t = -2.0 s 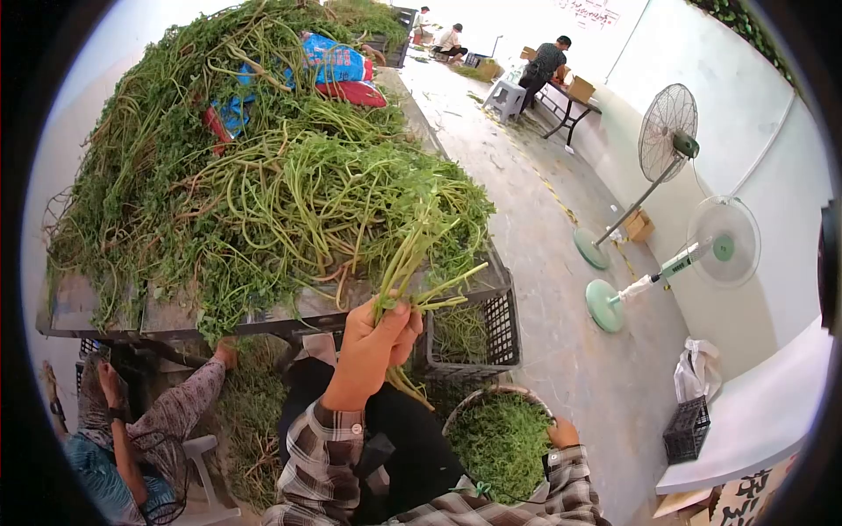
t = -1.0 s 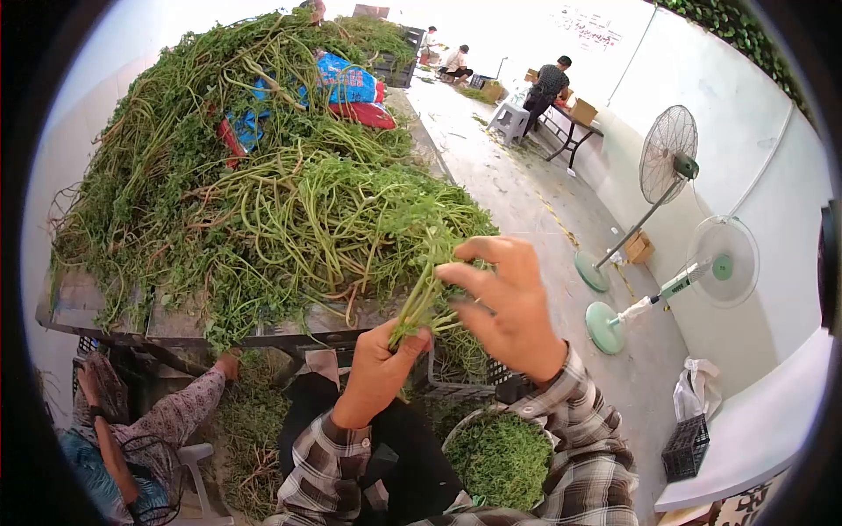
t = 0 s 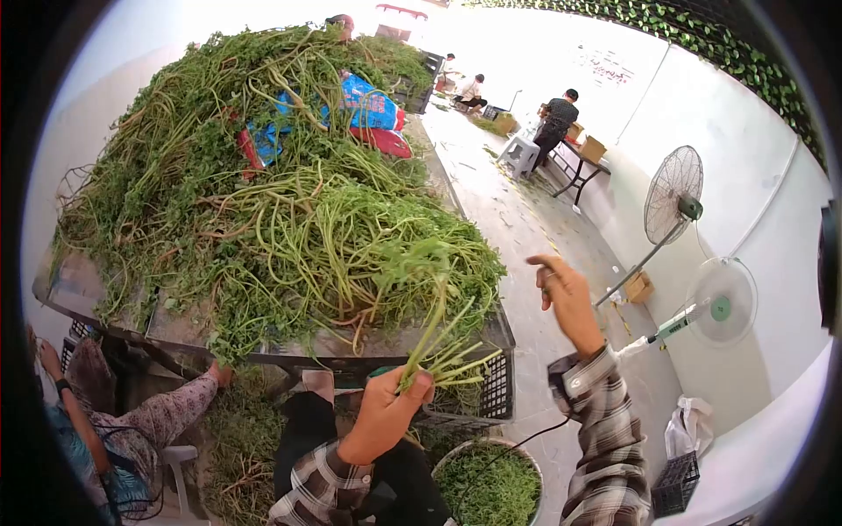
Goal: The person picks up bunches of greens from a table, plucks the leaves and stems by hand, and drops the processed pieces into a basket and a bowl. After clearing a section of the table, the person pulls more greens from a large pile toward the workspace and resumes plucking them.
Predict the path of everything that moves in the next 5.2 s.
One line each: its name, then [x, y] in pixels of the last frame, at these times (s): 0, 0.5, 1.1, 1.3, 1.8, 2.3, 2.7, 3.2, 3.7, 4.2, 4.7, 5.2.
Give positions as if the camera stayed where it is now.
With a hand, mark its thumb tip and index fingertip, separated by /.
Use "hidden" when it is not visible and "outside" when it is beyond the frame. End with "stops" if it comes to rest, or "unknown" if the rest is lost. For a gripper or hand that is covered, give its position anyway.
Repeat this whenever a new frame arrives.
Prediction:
bunch of green stems: [429, 352] [439, 357] [463, 360] [435, 354] [425, 348] [457, 352] [462, 360] [473, 371] [442, 357] [440, 355] [425, 354] [433, 356]
left hand: [425, 372]/[426, 395] [430, 379]/[435, 405] [455, 370]/[452, 404] [429, 366]/[435, 397] [439, 362]/[437, 368] [457, 374]/[449, 370] [452, 379]/[448, 375] [468, 393]/[462, 389] [446, 374]/[451, 385] [444, 376]/[451, 384] [432, 376]/[448, 364] [439, 381]/[437, 340]
right hand: [542, 279]/[532, 268] [454, 306]/[446, 278] [507, 249]/[510, 250] [582, 245]/[581, 255] [537, 468]/[544, 465] [548, 337]/[532, 336] [474, 306]/[476, 324] [604, 246]/[601, 255] [490, 431]/[480, 420] [489, 363]/[474, 361] [526, 341]/[512, 345] [443, 373]/[434, 362]

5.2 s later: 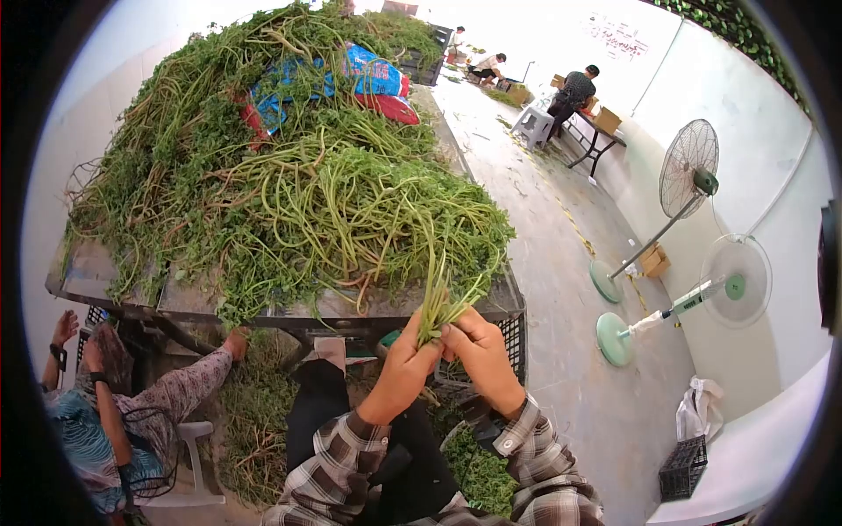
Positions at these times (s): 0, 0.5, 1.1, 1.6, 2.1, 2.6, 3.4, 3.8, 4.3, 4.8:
bunch of green stems: [434, 313] [429, 305] [423, 304] [408, 290] [421, 298] [396, 288] [398, 292] [392, 291] [449, 323] [461, 419]
left hand: [440, 339]/[439, 297] [424, 324]/[428, 322] [421, 319]/[415, 304] [402, 314]/[400, 302] [416, 322]/[404, 305] [387, 313]/[384, 292] [382, 315]/[394, 285] [381, 309]/[381, 284] [431, 358]/[412, 312] [454, 432]/[464, 429]
right hand: [444, 331]/[436, 320] [461, 304]/[448, 303] [446, 316]/[441, 317] [553, 277]/[543, 274] [432, 311]/[430, 276] [498, 307]/[494, 303] [425, 303]/[418, 300] [426, 328]/[423, 304] [441, 333]/[427, 332] [454, 440]/[442, 445]

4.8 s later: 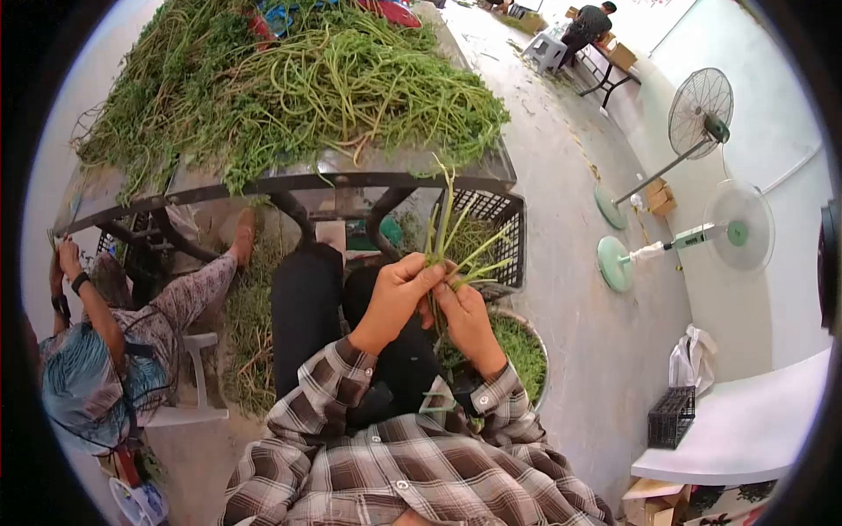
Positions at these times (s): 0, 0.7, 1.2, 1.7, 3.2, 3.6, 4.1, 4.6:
bunch of green stems: [446, 260] [375, 299] [408, 284] [268, 289] [296, 264] [388, 227] [324, 199] [482, 257]
left hand: [437, 270]/[449, 273] [357, 244]/[375, 269] [427, 278]/[431, 299] [250, 265]/[272, 292] [295, 253]/[316, 270] [405, 237]/[420, 242] [325, 179]/[348, 196] [487, 275]/[485, 287]
right hand: [438, 283]/[427, 293] [576, 314]/[561, 323] [460, 316]/[443, 330] [590, 306]/[570, 307] [518, 288]/[507, 298] [434, 284]/[437, 255] [530, 207]/[511, 217] [484, 260]/[471, 259]

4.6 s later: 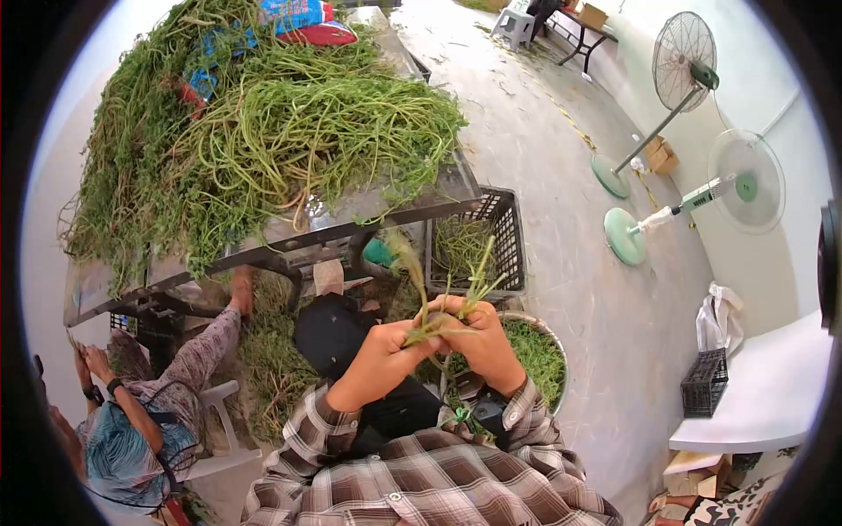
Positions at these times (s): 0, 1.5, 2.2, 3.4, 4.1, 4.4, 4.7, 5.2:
bunch of green stems: [432, 316] [429, 289] [450, 324] hidden hidden hidden hidden hidden
single thin leafy stem: hidden hidden hidden hidden [326, 104] [359, 6] [332, 61] [385, 182]
left hand: [438, 337]/[442, 345] [423, 280]/[442, 283] [390, 269]/[401, 297] [424, 291]/[430, 287] [430, 294]/[438, 293] stops
right hand: [432, 321]/[419, 320] [422, 320]/[421, 299] [448, 347]/[449, 358] [464, 195]/[452, 194] [342, 83]/[336, 100] outside [360, 53]/[360, 72] [414, 16]/[411, 46]

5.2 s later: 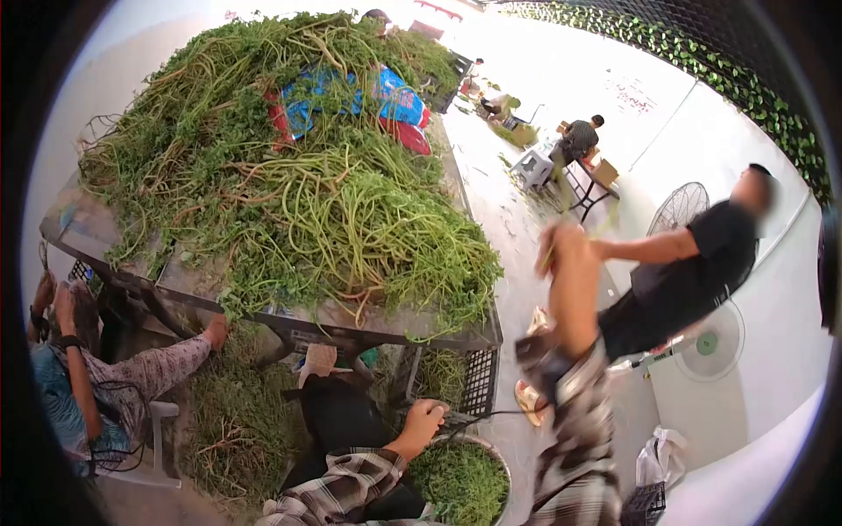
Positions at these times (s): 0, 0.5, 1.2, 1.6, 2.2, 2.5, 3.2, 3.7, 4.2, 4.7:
single thin leafy stem: [461, 318] [449, 389] [474, 405] [466, 421] [418, 389] [421, 388] [431, 410] [443, 416] [510, 402] hidden
left hand: [442, 408]/[447, 409] [453, 404]/[461, 405] [458, 425]/[452, 430] [453, 433]/[444, 441] [421, 397]/[428, 398] [423, 392]/[431, 393] [433, 401]/[441, 406] [441, 406]/[448, 409] [440, 408]/[443, 403] [446, 411]/[451, 408]
right hand: [564, 226]/[544, 239] [448, 448]/[447, 444] [471, 410]/[467, 418] [491, 406]/[491, 414] [473, 459]/[469, 464] [479, 494]/[489, 492] [441, 452]/[439, 456] [468, 449]/[464, 440] [497, 417]/[492, 419] [476, 374]/[470, 365]

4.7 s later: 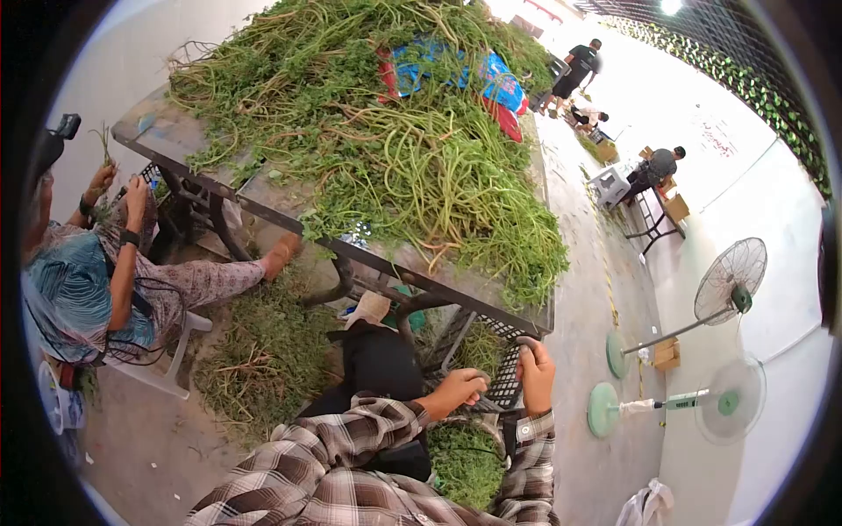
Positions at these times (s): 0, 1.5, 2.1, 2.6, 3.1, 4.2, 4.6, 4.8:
branching leafy sprig with reddish stem: hidden hidden hidden hidden [352, 127] outside [391, 55] [342, 239]
left hand: [484, 380]/[488, 380] [335, 203]/[339, 178] [311, 221]/[297, 199] [280, 165]/[284, 156] [348, 147]/[354, 135] outside outside [195, 181]/[231, 175]
right hand: [524, 350]/[520, 340] [510, 241]/[517, 220] [481, 291]/[478, 272] [462, 352]/[449, 346] [482, 372]/[469, 372] [495, 358]/[479, 358] [443, 269]/[396, 257] [473, 263]/[420, 233]

